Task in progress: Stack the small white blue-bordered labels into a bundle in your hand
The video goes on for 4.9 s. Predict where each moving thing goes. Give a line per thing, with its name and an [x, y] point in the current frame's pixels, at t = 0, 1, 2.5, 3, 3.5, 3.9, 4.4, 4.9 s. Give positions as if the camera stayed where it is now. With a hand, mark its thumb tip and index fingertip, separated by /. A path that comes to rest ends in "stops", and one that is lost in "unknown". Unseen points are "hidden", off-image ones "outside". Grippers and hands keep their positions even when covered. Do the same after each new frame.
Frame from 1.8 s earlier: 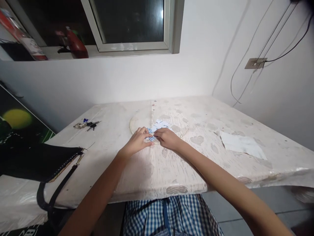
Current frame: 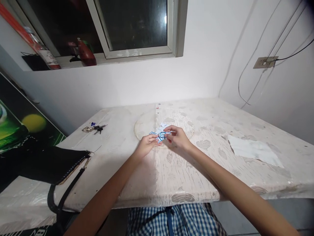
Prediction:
bundle of white blue-bordered labels: [161, 136] [149, 126] [149, 127] [160, 134] [160, 134] [161, 135] stops
left hand: [158, 137]/[160, 136] [148, 129]/[147, 127] [148, 129]/[149, 128] [159, 136]/[159, 134] [158, 135]/[159, 132] [161, 136]/[161, 133] [164, 139]/[163, 135] [165, 141]/[162, 135]
right hand: [164, 132]/[164, 131] [165, 137]/[166, 136] [167, 144]/[167, 143] [165, 133]/[160, 132] [166, 134]/[158, 132] [164, 133]/[161, 132] [162, 133]/[162, 132] [161, 136]/[163, 133]

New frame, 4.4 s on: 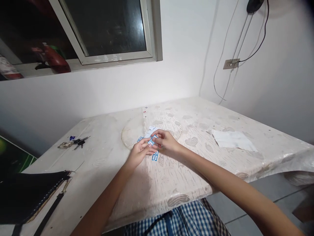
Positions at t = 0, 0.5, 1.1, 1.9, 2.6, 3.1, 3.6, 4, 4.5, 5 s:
bundle of white blue-bordered labels: [151, 142] [150, 142] [149, 141] [149, 141] [151, 141] [144, 138] [139, 136] stops
left hand: [154, 144]/[152, 140] [155, 146]/[152, 140] [152, 146]/[151, 138] [150, 145]/[151, 137] [154, 144]/[152, 144] [148, 139]/[150, 145] [143, 138]/[145, 143] stops
right hand: [151, 138]/[151, 137] [150, 141]/[152, 138] [151, 141]/[152, 138] [152, 141]/[151, 138] [154, 140]/[151, 130] [161, 131]/[159, 124] [160, 145]/[163, 144] [160, 147]/[161, 144] [160, 146]/[162, 144] [159, 144]/[160, 143]

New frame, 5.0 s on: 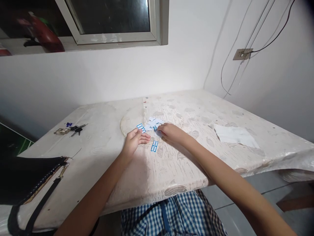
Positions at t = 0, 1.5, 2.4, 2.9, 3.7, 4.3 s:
bundle of white blue-bordered labels: [140, 127] [154, 136] [156, 138] [157, 139] [155, 139] [153, 134]
left hand: [144, 128]/[145, 134] [157, 137]/[159, 139] [159, 144]/[161, 138] [159, 144]/[162, 140] [159, 145]/[162, 140] [151, 134]/[155, 137]
right hand: [158, 135]/[159, 134] [153, 134]/[151, 133] [157, 136]/[153, 135] [159, 137]/[154, 135] [155, 137]/[157, 138] [152, 133]/[152, 132]

